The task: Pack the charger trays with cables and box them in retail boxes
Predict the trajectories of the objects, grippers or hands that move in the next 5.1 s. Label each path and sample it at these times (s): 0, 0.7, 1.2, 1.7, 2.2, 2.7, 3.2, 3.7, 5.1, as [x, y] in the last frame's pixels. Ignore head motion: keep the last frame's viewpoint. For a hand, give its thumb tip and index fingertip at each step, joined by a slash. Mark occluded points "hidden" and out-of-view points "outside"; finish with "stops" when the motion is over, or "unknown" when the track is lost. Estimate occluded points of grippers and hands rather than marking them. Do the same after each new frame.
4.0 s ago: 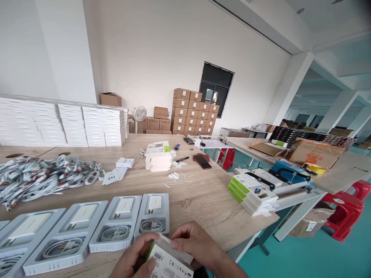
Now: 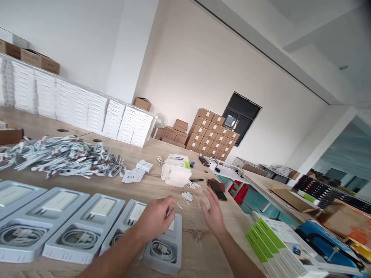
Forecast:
white and green retail box: [177, 161] [169, 206] [181, 260] [176, 264] [176, 264] [179, 258] [163, 252] [162, 253] [165, 254]
small white hang tab: hidden hidden hidden hidden hidden hidden [183, 211] [179, 218] [176, 218]
left hand: [174, 210]/[176, 208] [159, 182]/[167, 190] [194, 254]/[202, 244] [189, 240]/[189, 242] [187, 241]/[188, 244] [179, 239]/[187, 237] [181, 210]/[180, 222] [180, 213]/[171, 225] [176, 211]/[168, 221]
right hand: [203, 200]/[203, 190] [188, 223]/[179, 214] [211, 239]/[202, 229] [200, 238]/[195, 237] [200, 225]/[197, 226] [194, 194]/[190, 197] [187, 201]/[182, 202] [181, 209]/[178, 211] [177, 211]/[177, 212]

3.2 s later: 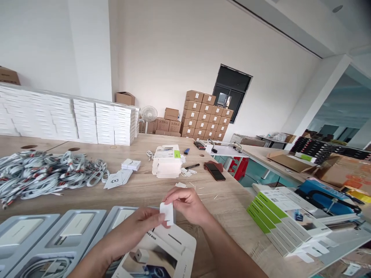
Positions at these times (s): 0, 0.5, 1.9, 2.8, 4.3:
white and green retail box: [158, 256] [156, 258] [161, 256] [160, 250] [157, 241]
small white hang tab: [166, 213] [163, 221] [162, 221] [160, 207] hidden
left hand: [163, 213]/[166, 225] [165, 215]/[154, 232] [162, 213]/[151, 228] [162, 204]/[156, 223] [158, 203]/[156, 200]
right hand: [170, 201]/[165, 203] [165, 210]/[162, 214] [164, 212]/[164, 213] [179, 189]/[175, 188] [170, 200]/[164, 204]

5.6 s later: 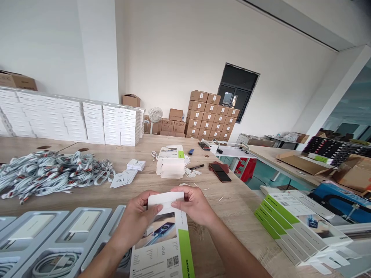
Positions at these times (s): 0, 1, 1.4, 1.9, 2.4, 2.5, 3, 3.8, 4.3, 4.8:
white and green retail box: [162, 241] [150, 223] [156, 218] [158, 211] [159, 222] [155, 228] [156, 235] [157, 237] [151, 234] [158, 243]
small white hang tab: hidden hidden hidden hidden hidden hidden hidden [175, 197] [168, 194] [174, 205]
left hand: [163, 204]/[165, 200] [138, 193]/[173, 213] [154, 204]/[171, 210] [151, 189]/[138, 172] [149, 191]/[147, 182] [148, 192]/[148, 186] [156, 199]/[159, 192] [158, 202]/[159, 185] [153, 198]/[155, 190] [157, 214]/[161, 203]
right hand: [171, 206]/[171, 192] [177, 191]/[178, 184] [184, 187]/[183, 178] [172, 196]/[167, 198] [176, 196]/[173, 184] [181, 188]/[175, 194] [177, 195]/[176, 194] [174, 202]/[175, 203] [174, 201]/[164, 201] [171, 203]/[173, 207]

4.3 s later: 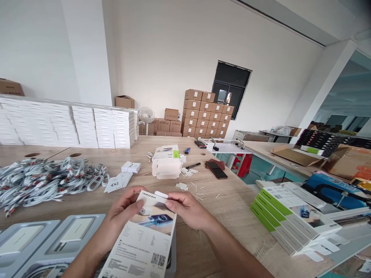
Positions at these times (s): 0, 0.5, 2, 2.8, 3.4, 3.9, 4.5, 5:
white and green retail box: [144, 238] [152, 246] [119, 189] [145, 184] [148, 180] [130, 169] [165, 193] [165, 193]
tray with charger and cable: [172, 259] [172, 259] [172, 259] [172, 259] [172, 259] [156, 243] [197, 178] [194, 178]
small white hang tab: [161, 195] [168, 206] hidden hidden hidden hidden [137, 202] [137, 203]
left hand: [145, 200]/[148, 192] [150, 216]/[154, 206] [95, 185]/[103, 184] [128, 190]/[128, 192] [129, 190]/[132, 189] [128, 192]/[128, 180] [156, 210]/[156, 198] [156, 211]/[157, 199]
right hand: [166, 203]/[158, 203] [165, 205]/[167, 209] [161, 178]/[163, 182] [194, 181]/[191, 180] [185, 191]/[182, 179] [169, 252]/[156, 214] [202, 183]/[208, 168] [196, 185]/[204, 170]

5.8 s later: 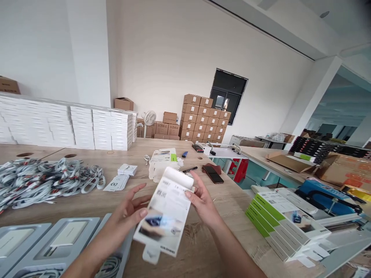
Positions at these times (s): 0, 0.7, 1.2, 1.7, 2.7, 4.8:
white and green retail box: [165, 214] [155, 239] [159, 243] [158, 246] [152, 243] [290, 207]
left hand: [150, 209]/[149, 186] [150, 208]/[152, 197] [157, 216]/[162, 205] [158, 217]/[157, 194] [152, 208]/[152, 197] unknown
right hand: [188, 192]/[191, 173] [181, 194]/[176, 194] [178, 197]/[177, 205] [171, 211]/[174, 212] [176, 204]/[170, 202] [298, 226]/[301, 204]

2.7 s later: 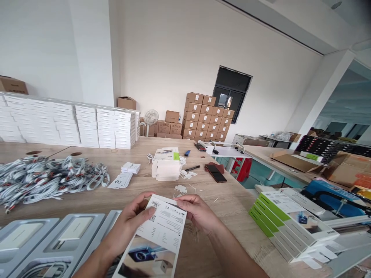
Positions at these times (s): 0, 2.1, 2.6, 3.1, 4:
white and green retail box: [155, 239] [295, 207] [283, 206] stops
white and green retail box: [166, 154] [166, 154] [166, 154] [166, 154] [124, 212]
right hand: [178, 202]/[173, 200] [303, 227]/[306, 204] [276, 256]/[266, 215] unknown

